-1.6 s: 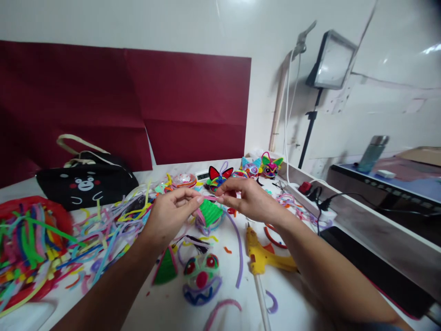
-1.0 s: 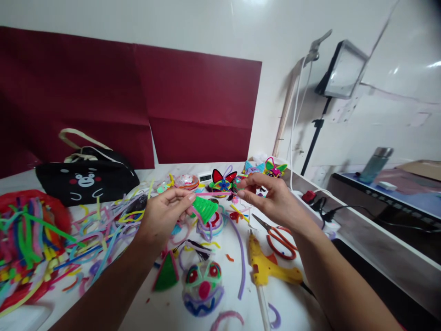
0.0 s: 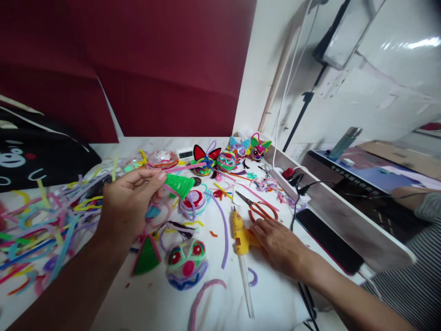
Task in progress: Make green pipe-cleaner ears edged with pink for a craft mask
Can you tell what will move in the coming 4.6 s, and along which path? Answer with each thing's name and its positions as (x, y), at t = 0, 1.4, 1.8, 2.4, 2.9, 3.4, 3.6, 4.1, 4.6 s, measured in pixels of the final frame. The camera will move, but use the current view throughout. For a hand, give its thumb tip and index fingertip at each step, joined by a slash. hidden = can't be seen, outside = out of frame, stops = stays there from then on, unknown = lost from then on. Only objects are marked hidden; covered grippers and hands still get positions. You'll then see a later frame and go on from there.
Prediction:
green pipe-cleaner ear: (181, 186) (167, 180) (161, 178) (171, 177) (173, 177) (166, 175) (161, 174) (150, 173) (142, 168)
pink pipe cleaner: (179, 168) (167, 158) (162, 157) (172, 159) (173, 160) (170, 159) (165, 156) (154, 153) (138, 147)
yellow hot glue gun: (243, 235) (227, 197) (205, 205) (198, 215) (198, 214) (201, 210) (202, 209) (206, 202) (211, 200)
left hand: (167, 178)/(164, 176) (152, 170)/(151, 173) (148, 171)/(147, 171) (150, 170)/(152, 172) (150, 174)/(152, 173) (146, 172)/(147, 171) (141, 170)/(142, 170) (128, 165)/(134, 168) (109, 161)/(118, 164)
right hand: (262, 244)/(252, 235) (223, 225)/(220, 205) (208, 236)/(196, 218) (199, 237)/(190, 212) (198, 233)/(195, 219) (204, 230)/(197, 214) (204, 228)/(198, 214) (208, 223)/(205, 210) (212, 218)/(206, 209)

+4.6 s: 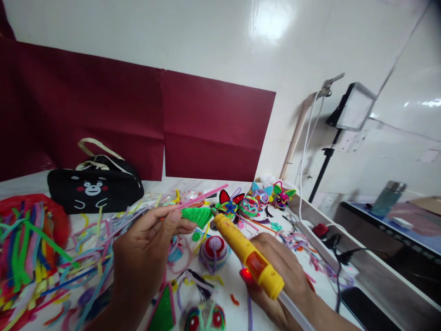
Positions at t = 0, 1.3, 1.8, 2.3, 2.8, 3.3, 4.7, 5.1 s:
green pipe-cleaner ear: (198, 216) (210, 222) (207, 222) (202, 221) (198, 218) (196, 216) (197, 218) (200, 221)
pink pipe cleaner: (198, 200) (214, 209) (213, 209) (208, 205) (202, 202) (198, 200) (201, 203) (206, 204)
yellow hot glue gun: (249, 255) (244, 270) (245, 269) (248, 266) (249, 262) (252, 257) (251, 262) (249, 267)
left hand: (180, 210)/(183, 211) (195, 220)/(196, 217) (194, 220)/(195, 217) (189, 215)/(192, 216) (181, 213)/(184, 214) (178, 212)/(179, 212) (180, 214)/(182, 215) (185, 217)/(186, 217)
right hand: (247, 275)/(243, 263) (242, 289)/(241, 280) (244, 289)/(240, 275) (247, 285)/(245, 272) (250, 280)/(243, 266) (249, 277)/(247, 266) (250, 281)/(246, 267) (249, 282)/(245, 273)

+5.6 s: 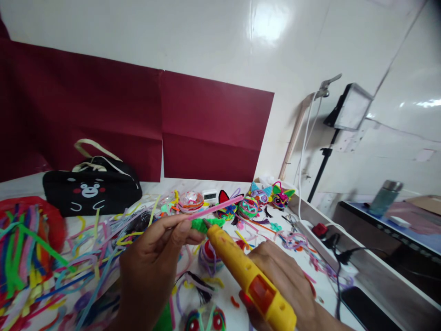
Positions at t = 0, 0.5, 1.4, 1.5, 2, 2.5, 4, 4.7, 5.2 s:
green pipe-cleaner ear: (205, 224) (197, 220) (207, 225) (208, 225) (202, 224) (196, 218) (223, 243) stops
pink pipe cleaner: (212, 210) (201, 204) (215, 212) (215, 212) (209, 209) (196, 201) (221, 227) (219, 228) (217, 226)
yellow hot glue gun: (249, 278) (256, 269) (251, 278) (251, 278) (254, 274) (262, 259) (256, 318) stops
left hand: (190, 221)/(191, 220) (180, 217)/(182, 217) (192, 224)/(193, 222) (193, 225)/(194, 222) (186, 220)/(189, 220) (177, 213)/(178, 214) (211, 230)/(211, 232) (210, 227)/(208, 228) (208, 226)/(207, 227)
right hand: (248, 297)/(247, 282) (256, 287)/(249, 274) (248, 300)/(246, 282) (248, 300)/(246, 283) (251, 288)/(249, 280) (259, 280)/(255, 271) (254, 237)/(245, 232) (247, 243)/(237, 238) (244, 244)/(234, 239)

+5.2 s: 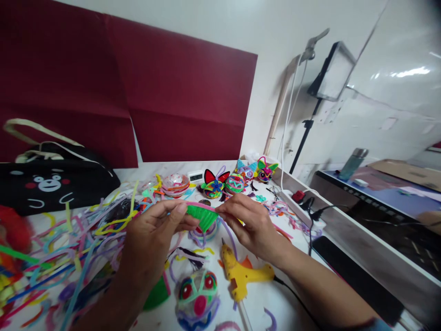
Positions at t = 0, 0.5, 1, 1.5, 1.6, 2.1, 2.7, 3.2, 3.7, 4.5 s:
green pipe-cleaner ear: (203, 217) (204, 219) (206, 221) (206, 221) (206, 220) (204, 223) (206, 229) (204, 237) stops
pink pipe cleaner: (196, 204) (198, 205) (198, 206) (197, 206) (196, 204) (193, 204) (194, 211) (191, 220) stops
left hand: (187, 205)/(187, 206) (188, 207)/(187, 208) (190, 207)/(186, 208) (189, 208)/(187, 207) (190, 208)/(189, 206) (197, 213)/(195, 198) (203, 238)/(203, 207) (202, 246)/(202, 222) (202, 246)/(204, 224) (203, 246)/(202, 221)
right hand: (225, 217)/(215, 214) (221, 216)/(217, 216) (220, 220)/(219, 220) (219, 219)/(221, 221) (219, 218)/(221, 221) (219, 218)/(221, 222) (221, 225)/(221, 227) (222, 234)/(221, 233) stops

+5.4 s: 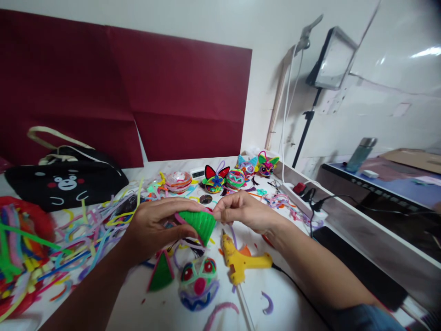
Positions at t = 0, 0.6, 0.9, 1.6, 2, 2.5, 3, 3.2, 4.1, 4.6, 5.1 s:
pink pipe cleaner: (186, 212) (180, 219) (178, 219) (179, 219) (179, 219) (178, 220) (177, 219) (177, 219) (177, 221) (173, 215) (173, 217)
left hand: (198, 232)/(201, 211) (198, 234)/(202, 213) (197, 233)/(200, 214) (196, 235)/(200, 214) (196, 235)/(200, 214) (197, 236)/(200, 215) (196, 234)/(200, 214) (194, 235)/(200, 214) (195, 238)/(201, 216) (191, 227)/(191, 207) (193, 233)/(193, 210)
right hand: (212, 222)/(216, 221) (212, 224)/(214, 221) (215, 223)/(214, 220) (215, 221)/(214, 221) (215, 221)/(214, 221) (212, 224)/(213, 221) (211, 222)/(213, 222) (211, 220)/(214, 225) (210, 228)/(214, 229) (212, 221)/(204, 211) (212, 206)/(213, 229)

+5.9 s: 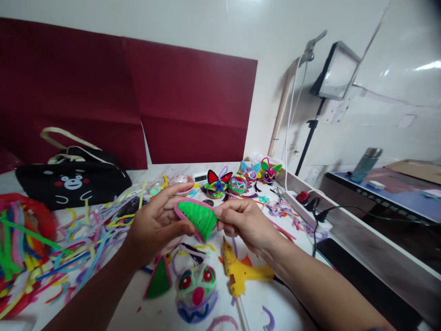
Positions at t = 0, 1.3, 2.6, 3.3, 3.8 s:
green pipe-cleaner ear: (199, 218) (225, 177) (210, 187) (210, 187) (201, 203)
pink pipe cleaner: (183, 200) (218, 154) (206, 165) (207, 165) (203, 183)
left hand: (195, 225)/(190, 189) (235, 193)/(228, 191) (222, 201)/(217, 209) (221, 200)/(218, 206) unknown
right hand: (214, 211)/(216, 221) (242, 182)/(234, 191) (224, 201)/(226, 201) (223, 199)/(225, 203) (214, 211)/(217, 214)

